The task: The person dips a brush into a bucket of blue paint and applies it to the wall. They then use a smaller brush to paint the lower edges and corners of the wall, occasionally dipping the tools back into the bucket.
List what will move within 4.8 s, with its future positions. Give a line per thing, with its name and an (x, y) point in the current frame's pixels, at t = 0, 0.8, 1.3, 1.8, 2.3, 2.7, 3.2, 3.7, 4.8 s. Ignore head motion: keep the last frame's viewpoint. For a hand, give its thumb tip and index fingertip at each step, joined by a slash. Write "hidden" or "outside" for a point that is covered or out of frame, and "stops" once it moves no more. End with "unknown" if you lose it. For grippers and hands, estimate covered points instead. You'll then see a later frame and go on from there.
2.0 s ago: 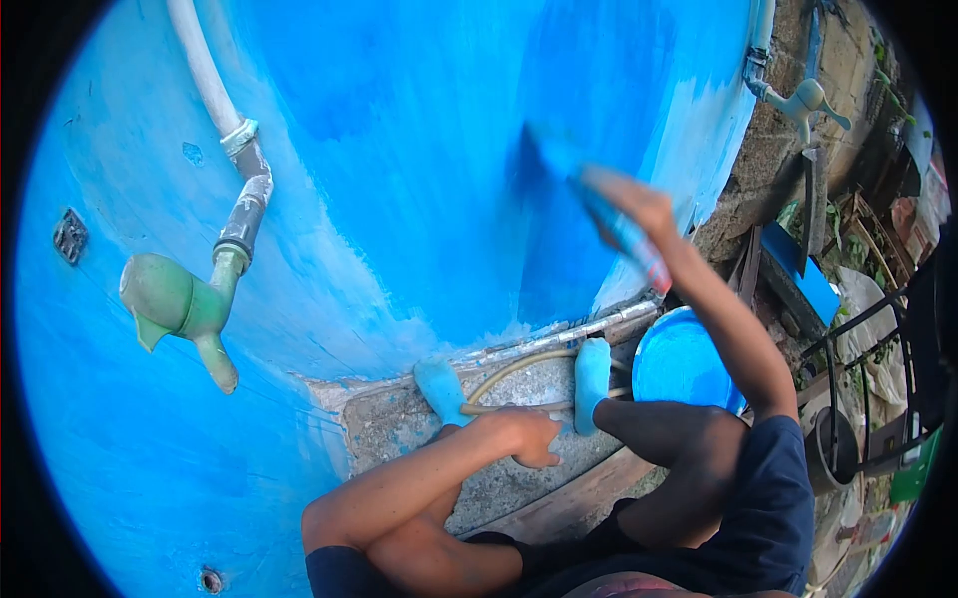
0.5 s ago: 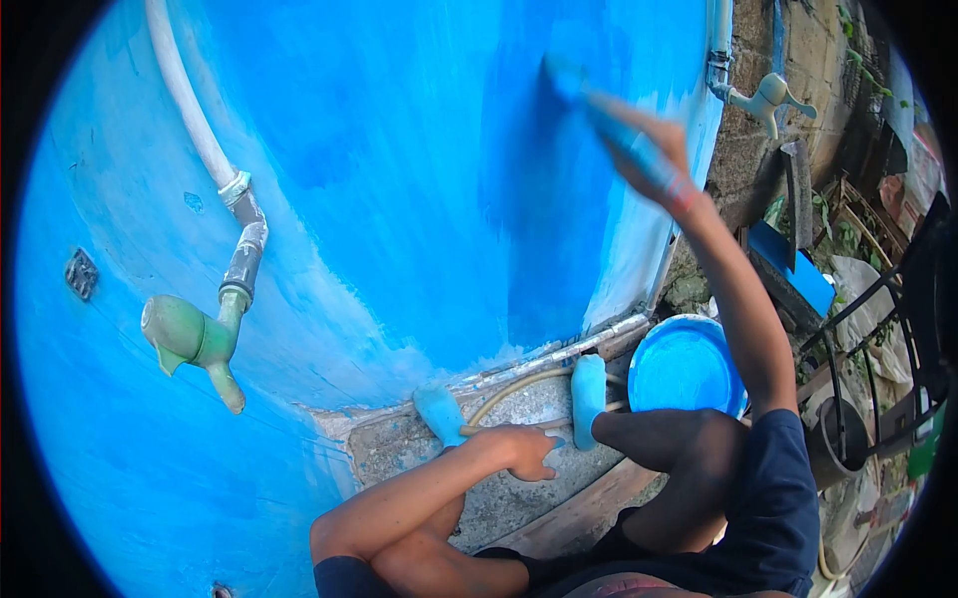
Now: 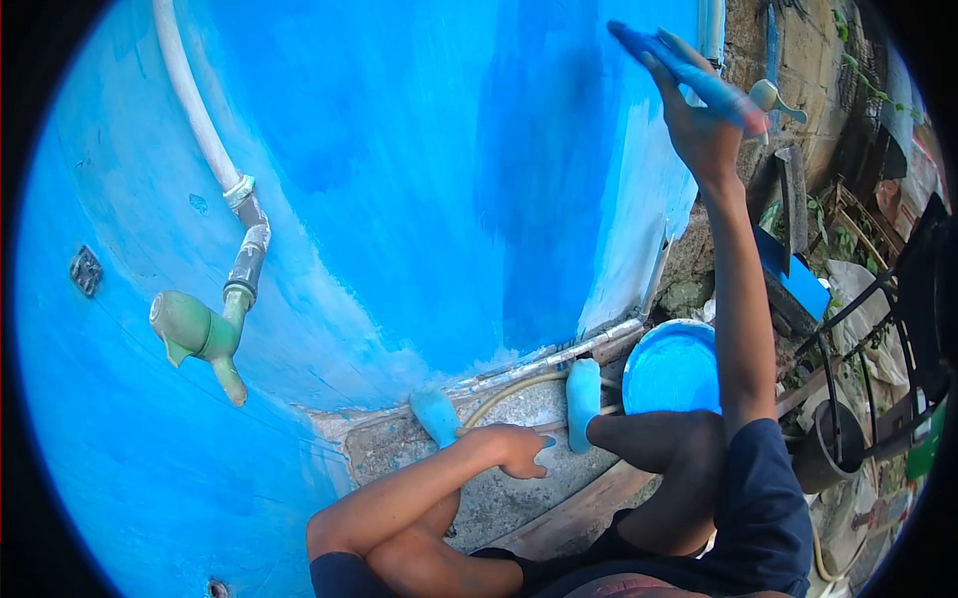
blue paintbrush with red-tipped handle: (686, 73) (558, 157) (561, 156) (561, 159) (680, 81) (643, 108) (624, 112) (634, 116) (600, 187)
right hand: (647, 65)/(648, 37) (547, 141)/(557, 165) (548, 143)/(556, 164) (549, 144)/(556, 165) (666, 66)/(674, 54) (603, 91)/(624, 69) (579, 102)/(590, 81) (588, 109)/(597, 83) (589, 197)/(560, 183)

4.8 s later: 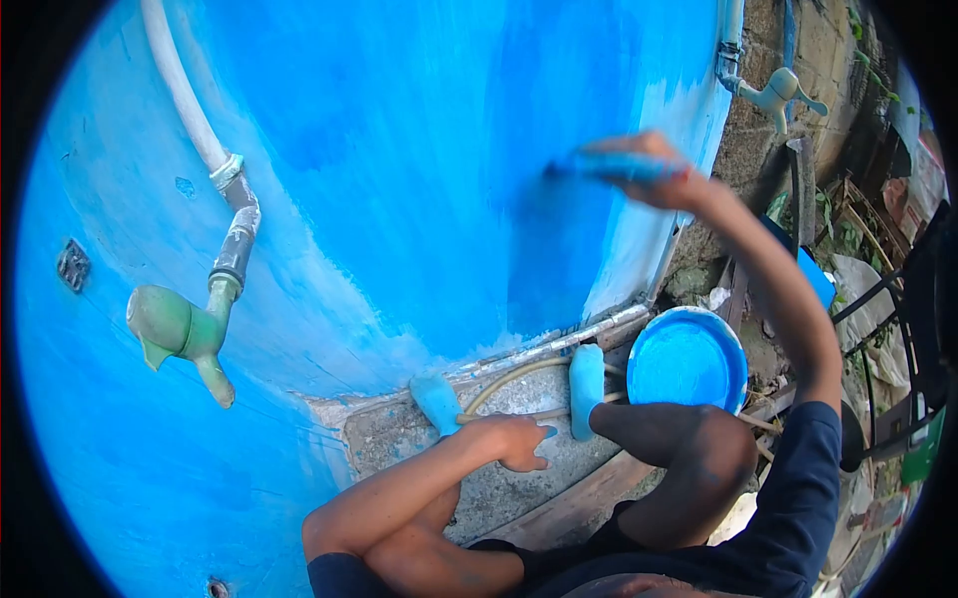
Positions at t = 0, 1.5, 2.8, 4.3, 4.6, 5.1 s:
blue paintbrush with red-tipped handle: (617, 167) (640, 256) (680, 173) (542, 209) (534, 276) (535, 247)
right hand: (604, 177)/(574, 162) (631, 256)/(607, 246) (668, 175)/(655, 151) (544, 201)/(509, 190) (536, 272)/(494, 268) (537, 236)/(502, 223)

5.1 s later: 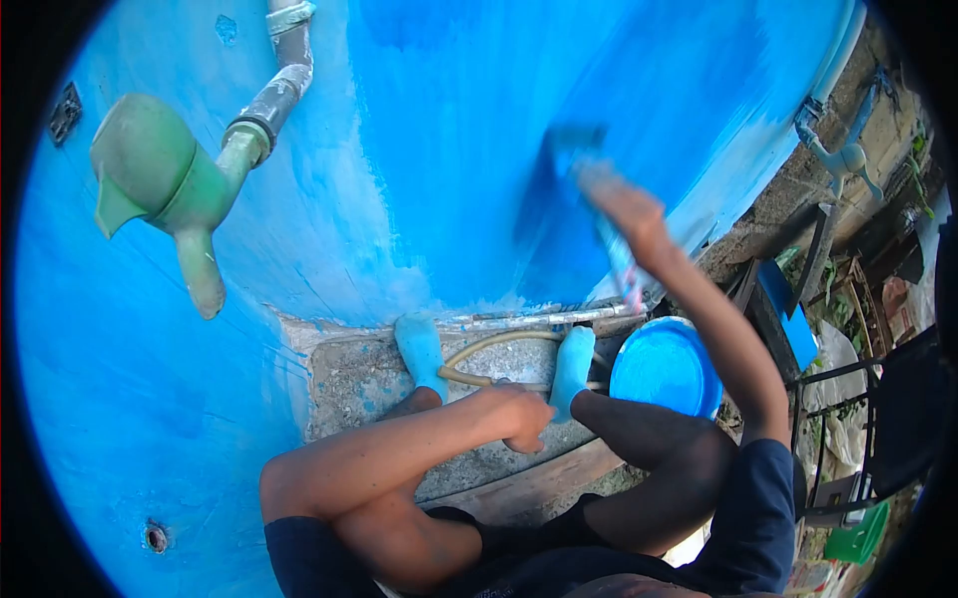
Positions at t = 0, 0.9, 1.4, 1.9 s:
blue paintbrush with red-tipped handle: (602, 214) (568, 228) (635, 170) (530, 321)
left hand: (538, 446)/(540, 416) (538, 449)/(541, 421) (533, 454)/(535, 440) (521, 472)/(531, 451)
right hand: (604, 204)/(579, 178) (568, 226)/(545, 202) (605, 163)/(597, 139) (539, 315)/(511, 302)

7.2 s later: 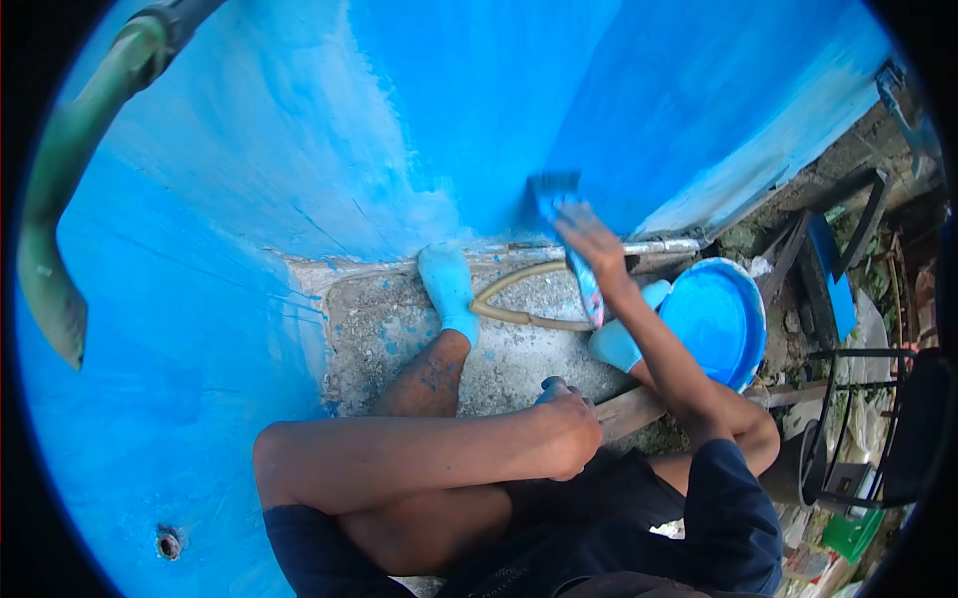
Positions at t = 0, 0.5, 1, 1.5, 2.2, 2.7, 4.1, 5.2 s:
blue paintbrush with red-tipped handle: (573, 244) (593, 224) (575, 310) (772, 395) (895, 416) (850, 281) (811, 107) (836, 331)
left hand: (558, 465)/(569, 435) (564, 475)/(572, 441) (571, 463)/(583, 415) (582, 442)/(589, 386) (568, 428)/(586, 359) (574, 426)/(583, 361) (559, 432)/(560, 380) (513, 406)/(504, 361)
right hand: (572, 241)/(551, 219) (588, 205)/(570, 180) (579, 320)/(559, 291) (761, 407)/(764, 359) (876, 423)/(902, 381) (844, 266)/(844, 185) (751, 98)/(736, 44) (824, 334)/(827, 302)

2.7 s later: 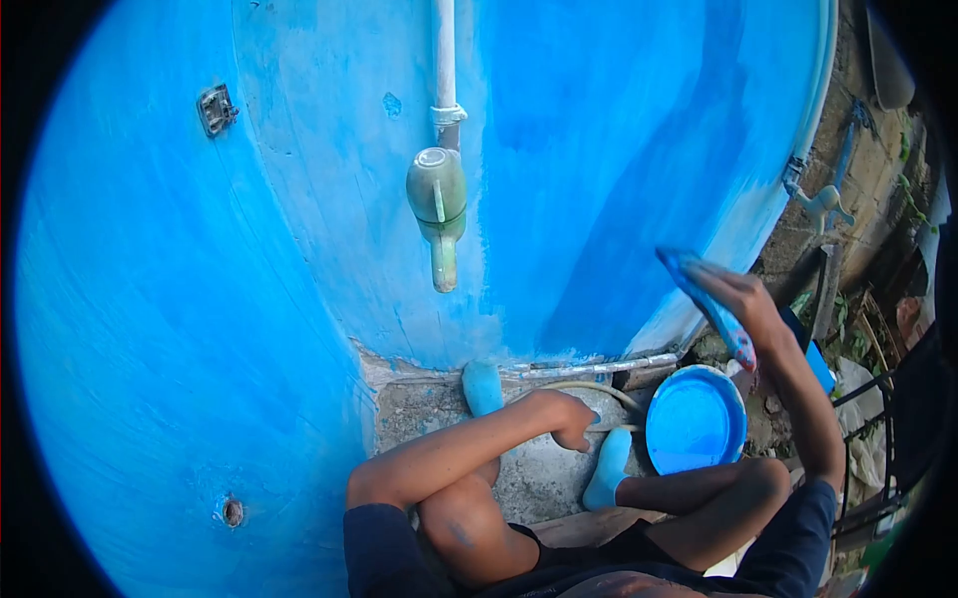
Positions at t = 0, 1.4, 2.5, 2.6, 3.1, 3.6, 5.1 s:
blue paintbrush with red-tipped handle: (708, 303) (679, 240) (758, 357) (748, 351) (775, 399) (794, 425) (687, 339)
left hand: (588, 452)/(590, 417) (579, 456)/(575, 430) (543, 453)/(534, 429) (548, 450)/(538, 426) (583, 420)/(574, 393) (588, 462)/(584, 418) (605, 402)/(599, 397)
right hand: (707, 300)/(688, 266) (653, 245)/(646, 223) (749, 362)/(745, 342) (742, 354)/(735, 333) (765, 393)/(769, 377) (786, 422)/(793, 407) (681, 342)/(680, 327)

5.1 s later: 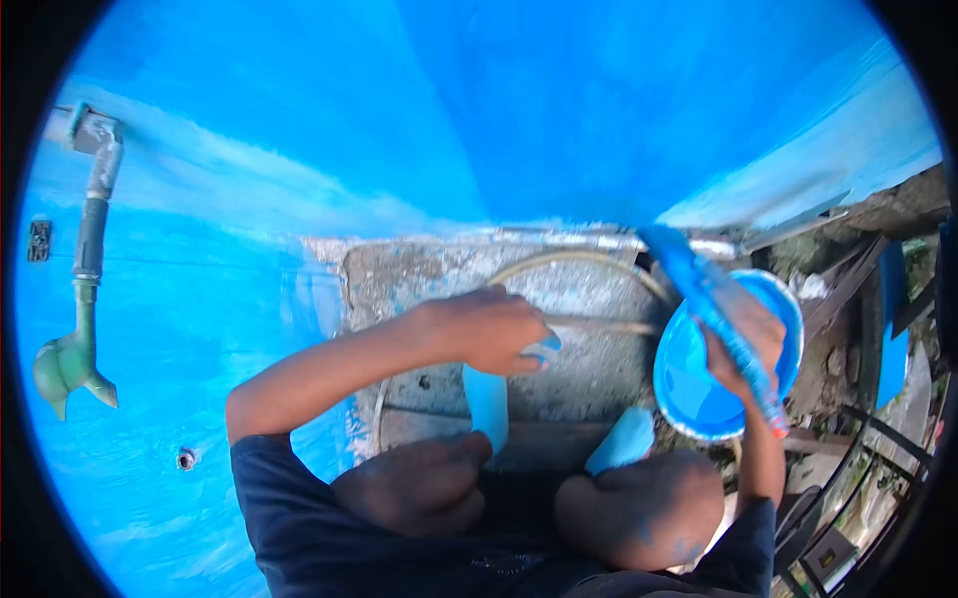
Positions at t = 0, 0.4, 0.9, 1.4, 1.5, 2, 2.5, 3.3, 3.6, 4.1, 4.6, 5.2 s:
blue paintbrush with red-tipped handle: (713, 317) (652, 342) (741, 363) (749, 328) (729, 332) (721, 357) (706, 344) (708, 353) (706, 374) (763, 412) (708, 389) (730, 375)
left hand: (532, 364)/(541, 340) (554, 388)/(551, 366) (533, 422)/(535, 397) (582, 400)/(590, 379) (584, 403)/(595, 384) (568, 398)/(583, 379) (555, 409)/(567, 392) (552, 392)/(566, 376) (552, 388)/(566, 375) (547, 390)/(561, 375) stops
right hand: (701, 313)/(707, 289) (640, 339)/(645, 317) (730, 352)/(737, 349) (743, 312)/(747, 317) (724, 318)/(730, 321) (706, 348)/(715, 344) (698, 327)/(707, 331) (697, 336)/(710, 338) (693, 365)/(704, 361) (759, 396)/(767, 397) (707, 382)/(720, 375) (726, 368)/(737, 359)

